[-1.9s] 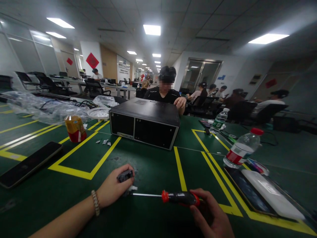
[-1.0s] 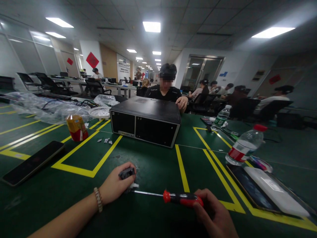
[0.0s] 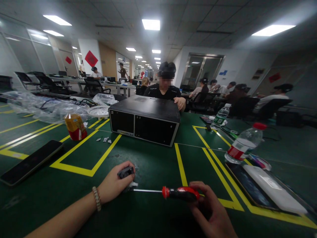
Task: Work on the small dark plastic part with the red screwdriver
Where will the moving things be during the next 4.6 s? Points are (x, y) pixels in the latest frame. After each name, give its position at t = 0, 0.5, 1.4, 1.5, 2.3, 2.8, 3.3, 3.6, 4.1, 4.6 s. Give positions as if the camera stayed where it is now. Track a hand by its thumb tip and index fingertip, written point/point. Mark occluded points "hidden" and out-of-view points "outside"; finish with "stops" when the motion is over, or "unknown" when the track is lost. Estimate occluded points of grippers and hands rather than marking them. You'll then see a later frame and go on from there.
right hand: (190, 200)/(190, 186) (187, 200)/(191, 191) (192, 196)/(190, 196) (192, 197)/(191, 201) (191, 196)/(189, 200) (191, 198)/(190, 186) (192, 198)/(190, 193) (193, 198)/(191, 202) (192, 199)/(190, 187) (192, 199)/(192, 204)

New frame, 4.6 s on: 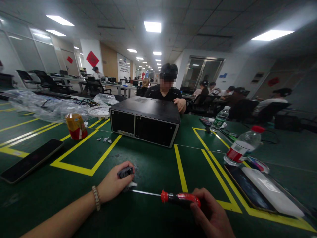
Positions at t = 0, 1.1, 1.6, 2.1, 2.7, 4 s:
right hand: (191, 200)/(190, 205) (190, 198)/(189, 201) (190, 200)/(188, 192) (189, 200)/(188, 189) (188, 200)/(189, 188) (188, 201)/(190, 185)

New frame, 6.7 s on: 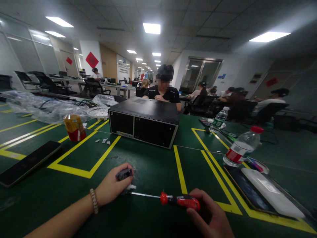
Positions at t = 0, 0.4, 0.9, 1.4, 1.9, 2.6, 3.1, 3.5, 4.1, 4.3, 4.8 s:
right hand: (187, 205)/(187, 201) (188, 205)/(189, 207) (191, 201)/(186, 195) (188, 202)/(185, 193) (190, 203)/(190, 214) (189, 202)/(186, 205) (188, 203)/(185, 200) (191, 202)/(187, 185) (192, 203)/(186, 196) (191, 204)/(186, 189) (191, 204)/(185, 189)

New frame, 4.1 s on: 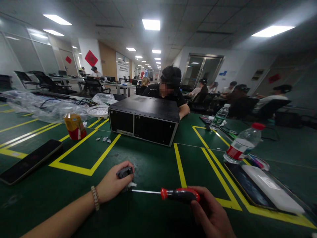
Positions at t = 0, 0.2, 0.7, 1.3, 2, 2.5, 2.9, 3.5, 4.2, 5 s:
right hand: (192, 199)/(186, 192) (191, 200)/(186, 186) (191, 201)/(185, 186) (190, 200)/(184, 196) (190, 200)/(187, 204) (189, 199)/(187, 181) (189, 200)/(187, 204) (189, 202)/(186, 185) (189, 201)/(188, 188) (191, 201)/(184, 193)

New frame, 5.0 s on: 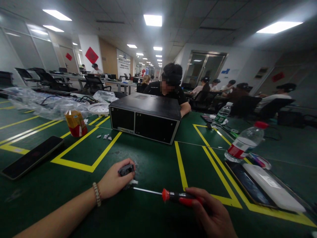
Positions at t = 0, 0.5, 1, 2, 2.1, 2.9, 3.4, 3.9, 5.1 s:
right hand: (192, 199)/(185, 190) (192, 197)/(186, 186) (191, 197)/(187, 201) (191, 198)/(187, 205) (191, 197)/(186, 201) (193, 194)/(189, 190) (194, 195)/(192, 183) (194, 195)/(190, 196) (193, 196)/(190, 184)

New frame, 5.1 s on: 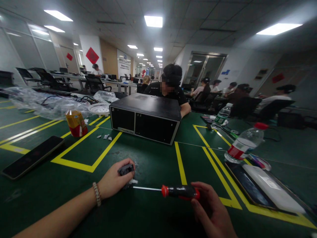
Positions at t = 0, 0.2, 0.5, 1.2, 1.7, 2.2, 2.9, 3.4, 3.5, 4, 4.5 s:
right hand: (193, 196)/(190, 185) (192, 198)/(190, 184) (192, 194)/(189, 191) (193, 195)/(190, 192) (191, 199)/(190, 185) (191, 196)/(189, 188) (191, 195)/(189, 186) (192, 194)/(187, 194) (192, 194)/(187, 188) (191, 195)/(186, 190) (192, 194)/(189, 188)

